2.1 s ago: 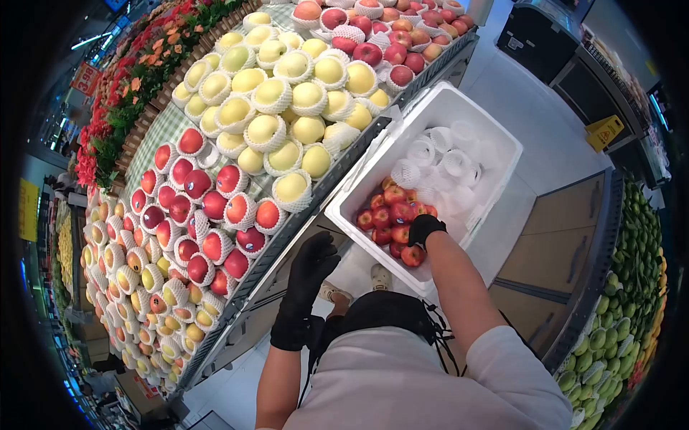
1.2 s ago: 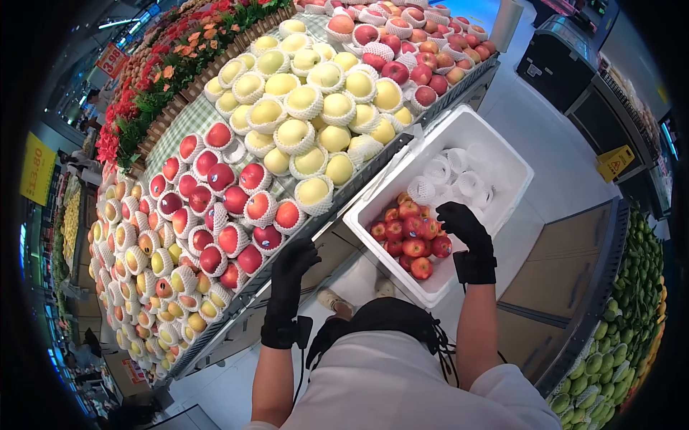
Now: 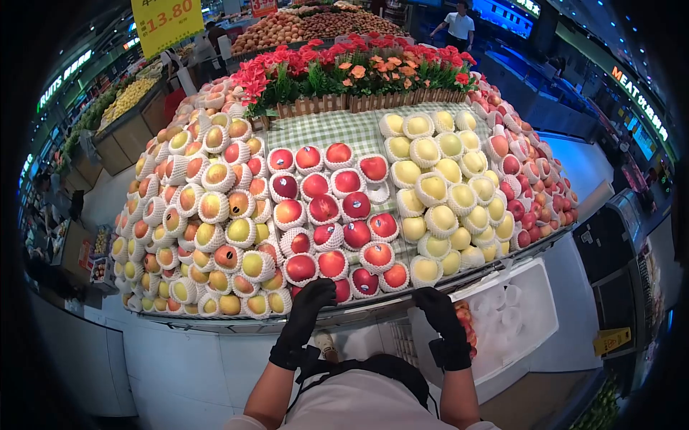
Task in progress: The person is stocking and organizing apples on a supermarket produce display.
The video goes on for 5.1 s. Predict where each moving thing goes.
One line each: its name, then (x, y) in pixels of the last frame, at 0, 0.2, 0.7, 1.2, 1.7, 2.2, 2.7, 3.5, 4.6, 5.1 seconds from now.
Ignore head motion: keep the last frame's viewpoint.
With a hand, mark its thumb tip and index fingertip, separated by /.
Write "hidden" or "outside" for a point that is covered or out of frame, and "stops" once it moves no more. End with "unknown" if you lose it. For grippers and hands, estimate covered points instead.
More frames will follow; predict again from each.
red-orange apple: (374, 168) (374, 168) (374, 168) (374, 168) (368, 167) (368, 153) (376, 168) (343, 213) (339, 223) (340, 215)
white foam net sleeve: (374, 170) (374, 170) (374, 170) (374, 170) (365, 169) (364, 155) (369, 166) (342, 210) (341, 207) (339, 213)
left hand: (330, 295)/(331, 283) (313, 281)/(315, 270) (297, 272)/(298, 256) (301, 258)/(300, 246) (306, 256)/(304, 245) (303, 256)/(304, 245) (315, 246)/(317, 238) (326, 211)/(336, 207) (317, 213)/(318, 206) (340, 229)/(315, 203)
right hand: (417, 297)/(414, 297) (403, 289)/(401, 285) (377, 268)/(383, 243) (378, 196)/(375, 161) (377, 171)/(371, 153) (372, 163)/(370, 144) (363, 183)/(377, 152) (342, 222)/(358, 192) (357, 211)/(358, 200) (362, 207)/(352, 208)

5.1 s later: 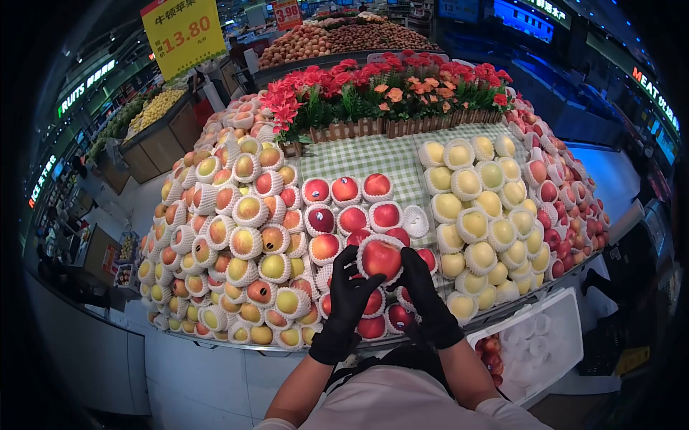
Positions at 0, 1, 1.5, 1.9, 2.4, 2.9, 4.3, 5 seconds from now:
red-orange apple: (381, 259) (370, 263) (358, 260) (345, 258) (368, 272) (367, 277) (339, 288) (331, 307)
white foam net sleeve: (380, 257) (392, 251) (396, 254) (397, 252) (398, 259) (397, 258) (392, 269) (397, 291)
left hand: (382, 279)/(356, 250) (390, 282)/(365, 250) (378, 278)/(362, 254) (379, 270)/(364, 251) (381, 296)/(365, 253) (383, 299)/(363, 256) (335, 293)/(343, 280) (337, 328)/(335, 290)
right hand: (404, 254)/(394, 252) (391, 258)/(402, 249) (404, 254)/(407, 249) (407, 253)/(412, 249) (405, 266)/(417, 249) (408, 262)/(412, 250) (400, 282)/(395, 274) (404, 302)/(405, 291)

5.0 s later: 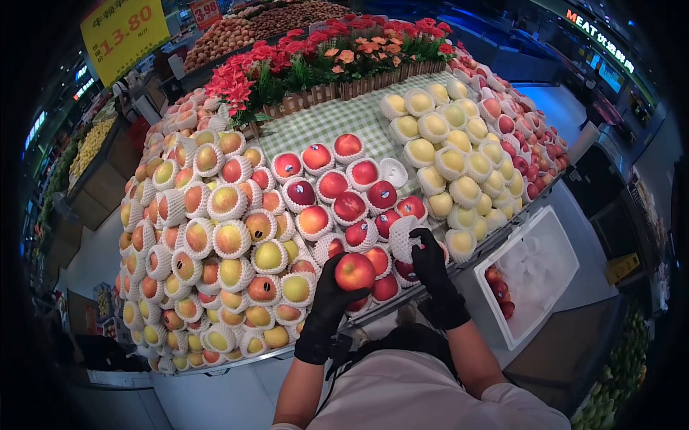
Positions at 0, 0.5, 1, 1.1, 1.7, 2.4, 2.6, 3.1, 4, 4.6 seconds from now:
red-orange apple: (354, 273) (392, 269) (458, 265) (466, 265) (500, 264) (518, 265) (525, 267) (544, 270) hidden hidden
white foam net sleeve: (406, 239) (435, 239) (493, 244) (504, 246) (532, 272) hidden hidden hidden hidden hidden
left hand: (367, 293)/(349, 256) (403, 290)/(386, 254) (465, 284)/(455, 252) (472, 283)/(462, 251) (506, 281)/(498, 254) (522, 283)/(516, 252) (529, 285)/(523, 255) (535, 291)/(531, 262) (508, 283)/(506, 260) (503, 281)/(498, 261)
right hand: (415, 249)/(412, 238) (443, 240)/(445, 234) (501, 251)/(501, 250) (510, 253)/(510, 253) (530, 280)/(532, 280) (555, 265)/(553, 261) (554, 265)/(549, 263) (557, 295)/(560, 270) (516, 303)/(525, 296) (511, 306)/(509, 307)

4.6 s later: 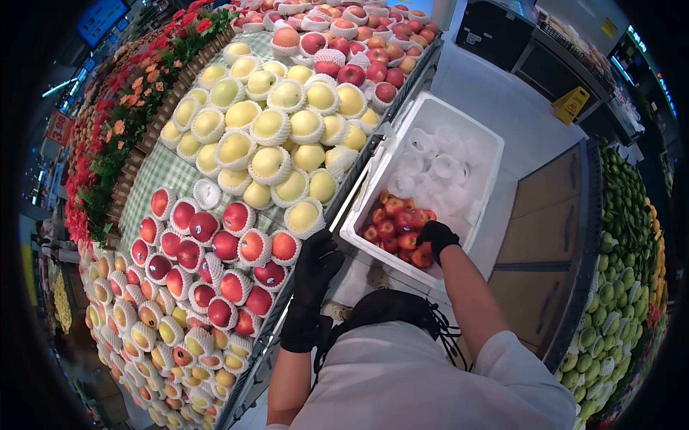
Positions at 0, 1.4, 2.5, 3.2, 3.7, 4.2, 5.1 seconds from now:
left hand: (340, 260)/(328, 234) (307, 266)/(297, 246) (248, 310)/(237, 295) (217, 332)/(212, 321) (199, 325)/(196, 315) (197, 316)/(194, 306) (199, 312)/(194, 301)
right hand: (423, 239)/(422, 241) (424, 223)/(417, 211) (327, 233)/(331, 221) (274, 258)/(275, 247) (240, 253)/(237, 240) (217, 225)/(204, 218) (208, 212)/(208, 199)

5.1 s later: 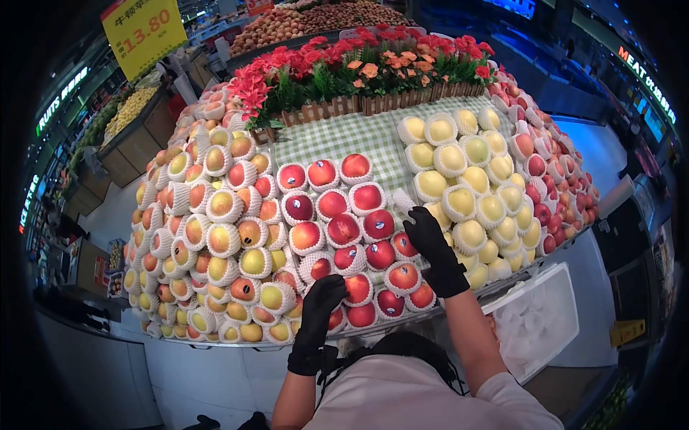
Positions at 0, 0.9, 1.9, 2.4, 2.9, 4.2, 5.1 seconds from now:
white foam net sleeve: (405, 204) (344, 253) (360, 279) (358, 287) (352, 285) (326, 294) (321, 296)
left hand: (341, 294)/(339, 280) (346, 274)/(346, 252) (345, 288)/(335, 283) (345, 296)/(341, 280) (343, 301)/(331, 278) (315, 307)/(300, 294) (310, 308)/(294, 296)
right hand: (405, 224)/(410, 213) (358, 293)/(347, 281) (378, 271)/(382, 261) (395, 275)/(395, 264) (413, 257)/(416, 237) (398, 253)/(406, 226) (365, 242)/(379, 207)

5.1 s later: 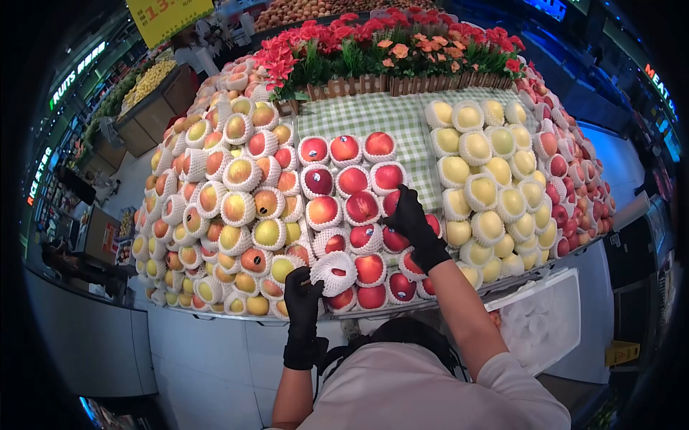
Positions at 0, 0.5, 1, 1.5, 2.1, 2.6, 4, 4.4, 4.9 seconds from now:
white foam net sleeve: (334, 273) (329, 266) (336, 238) (334, 241) (331, 243) (314, 244) (397, 266) (432, 281) (472, 303)
dark red apple with sticker: (394, 203) (408, 200) (404, 216) (373, 245) (401, 245) (392, 262) (518, 294) (545, 313) (570, 341)
white foam net sleeve: (390, 205) (394, 204) (382, 214) (357, 229) (349, 247) (339, 254) (433, 285) (466, 300) (497, 324)
left hand: (321, 284)/(306, 271) (318, 277)/(316, 273) (334, 255)/(330, 245) (358, 250)/(358, 248) (333, 253)/(341, 250) (318, 267)/(331, 254) (413, 303)/(417, 286) (440, 318)/(446, 299) (470, 337)/(478, 323)
right hand: (382, 222)/(400, 187) (398, 216)/(414, 183) (390, 241)/(414, 194) (362, 271)/(383, 221) (390, 260)/(420, 222) (383, 275)/(416, 237) (489, 302)/(523, 276) (546, 313)/(540, 295) (546, 341)/(564, 329)

